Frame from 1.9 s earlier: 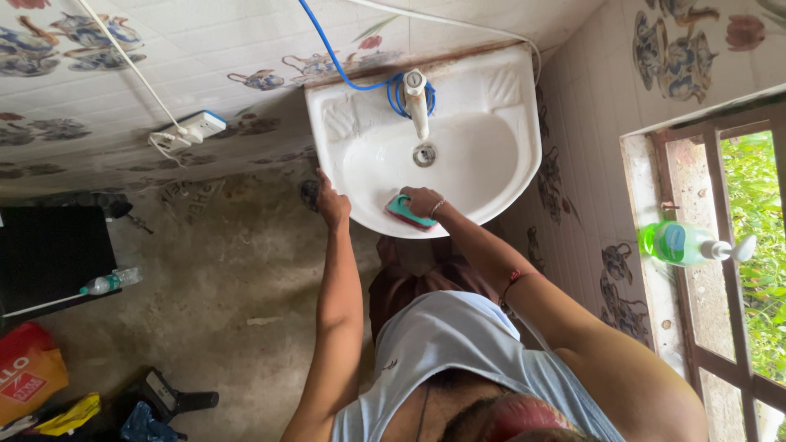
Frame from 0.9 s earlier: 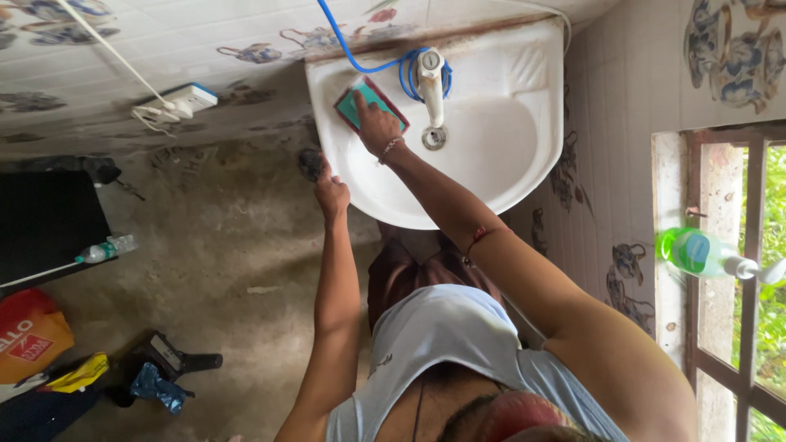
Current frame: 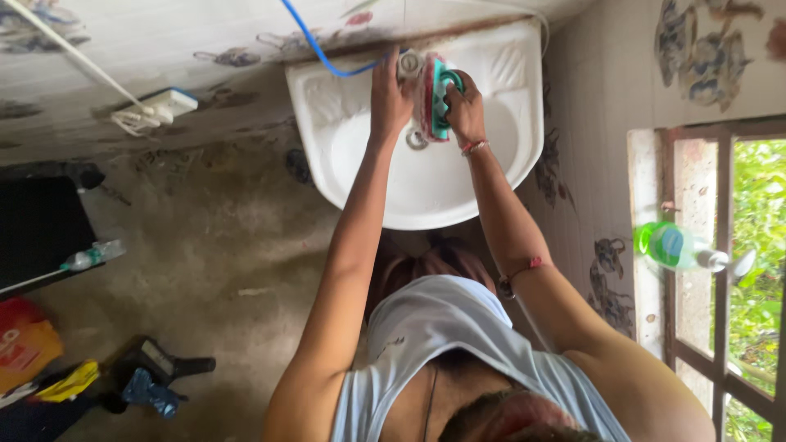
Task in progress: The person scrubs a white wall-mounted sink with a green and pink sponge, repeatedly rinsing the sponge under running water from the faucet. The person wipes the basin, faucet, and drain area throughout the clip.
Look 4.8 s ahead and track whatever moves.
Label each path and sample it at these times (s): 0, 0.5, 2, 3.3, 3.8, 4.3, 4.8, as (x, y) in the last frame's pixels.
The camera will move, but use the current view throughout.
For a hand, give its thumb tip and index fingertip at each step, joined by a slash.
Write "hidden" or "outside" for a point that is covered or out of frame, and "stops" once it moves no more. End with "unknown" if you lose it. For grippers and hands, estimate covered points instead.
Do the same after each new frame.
green and pink scrub sponge: (436, 98) (433, 112) (431, 121) (427, 125) (430, 126) (429, 132) (436, 138)
left hand: (409, 84)/(398, 57) (408, 75)/(408, 53) (406, 81)/(408, 59) (403, 65)/(402, 65) (409, 63)/(402, 77) (405, 62)/(404, 81) (411, 79)/(409, 74)
right hand: (448, 92)/(444, 82) (443, 99)/(438, 95) (436, 106)/(435, 95) (430, 107)/(428, 92) (401, 111)/(412, 105) (428, 110)/(427, 97) (439, 115)/(440, 105)

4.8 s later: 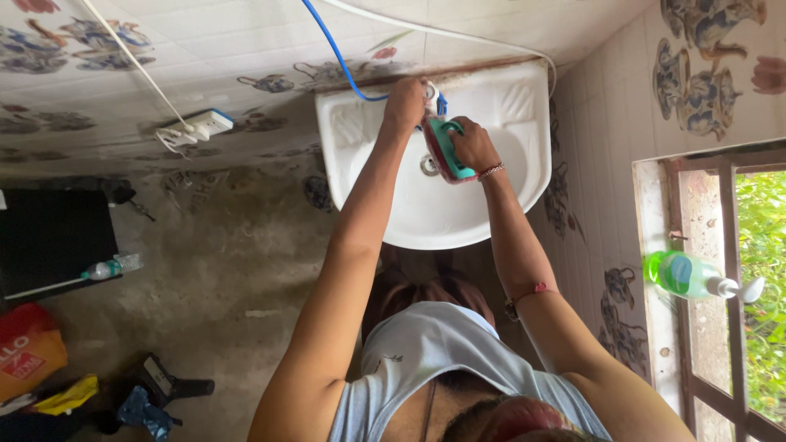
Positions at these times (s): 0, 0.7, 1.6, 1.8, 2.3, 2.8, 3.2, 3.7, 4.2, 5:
green and pink scrub sponge: (447, 149) (444, 143) (450, 137) (449, 133) (449, 131) (461, 168) (412, 224) (354, 169) (357, 139) (442, 219)
left hand: (425, 94)/(424, 90) (420, 96)/(424, 86) (416, 93)/(420, 86) (417, 91)/(419, 86) (411, 95)/(418, 69) (336, 178)/(316, 162) (331, 193)/(318, 172) (330, 196)/(323, 172) stops
right hand: (451, 127)/(452, 118) (446, 125)/(447, 115) (452, 120)/(450, 113) (451, 115)/(452, 109) (451, 112)/(450, 106) (460, 149)/(463, 143) (402, 215)/(400, 205) (358, 161)/(366, 146) (347, 123)/(351, 115) (430, 213)/(419, 214)

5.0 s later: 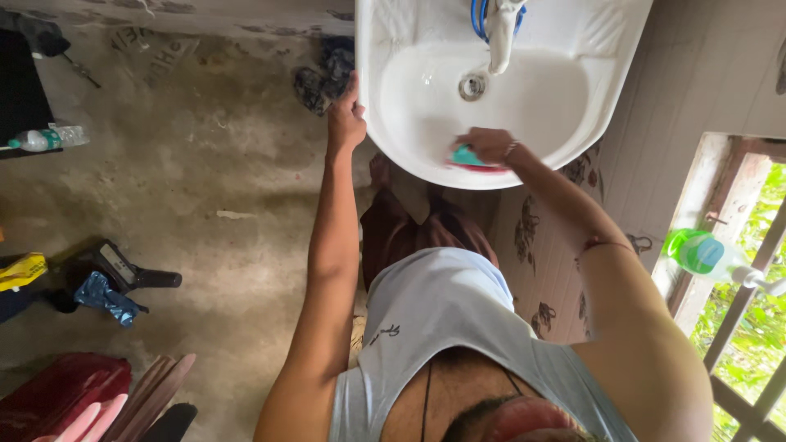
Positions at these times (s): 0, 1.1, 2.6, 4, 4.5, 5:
green and pink scrub sponge: (476, 157) (451, 140) (476, 118) (484, 107) (462, 114) (494, 100)
right hand: (464, 148)/(452, 146) (454, 131)/(447, 122) (471, 102)/(465, 99) (472, 111)/(463, 103) (459, 94)/(462, 83) (478, 109)/(466, 111)

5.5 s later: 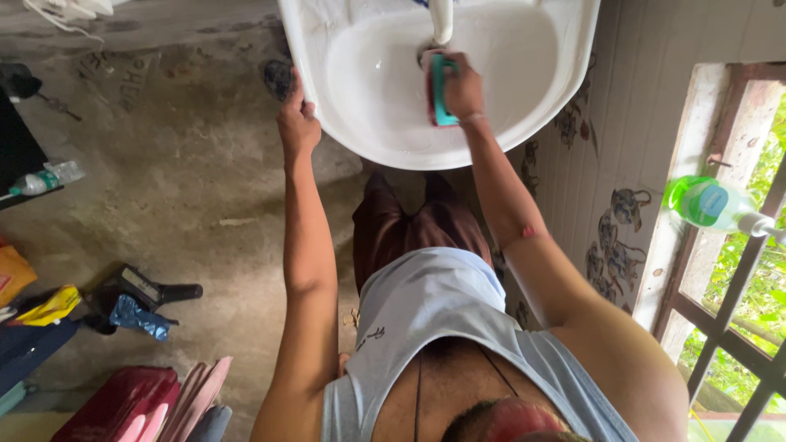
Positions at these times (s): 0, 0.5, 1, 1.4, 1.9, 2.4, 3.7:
green and pink scrub sponge: (443, 88) (514, 10) (514, 30) (481, 56) (424, 82) (435, 67) (455, 59)
right hand: (449, 70)/(448, 58) outside (521, 15)/outside (475, 48)/(476, 33) (417, 74)/(405, 66) (438, 46)/(436, 44) (440, 64)/(431, 55)

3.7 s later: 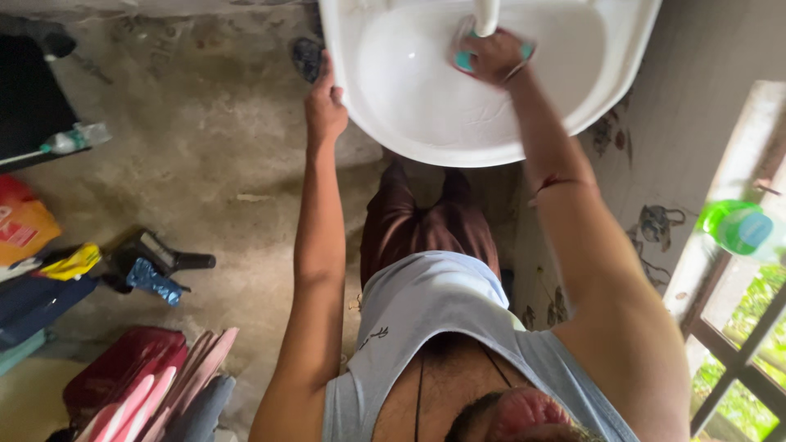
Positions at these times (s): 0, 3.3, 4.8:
green and pink scrub sponge: (489, 53) (504, 77) (454, 116)
left hand: (335, 87)/(328, 50) (362, 40)/(344, 16) (339, 65)/(320, 43)
right hand: (473, 57)/(464, 47) (489, 89)/(482, 73) (445, 110)/(436, 100)

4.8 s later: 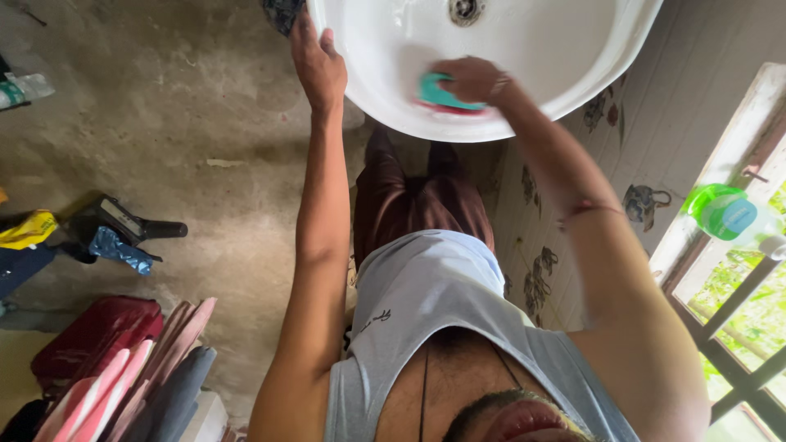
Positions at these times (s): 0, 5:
green and pink scrub sponge: (452, 92) (505, 59)
right hand: (443, 85)/(433, 73) (478, 84)/(477, 49)

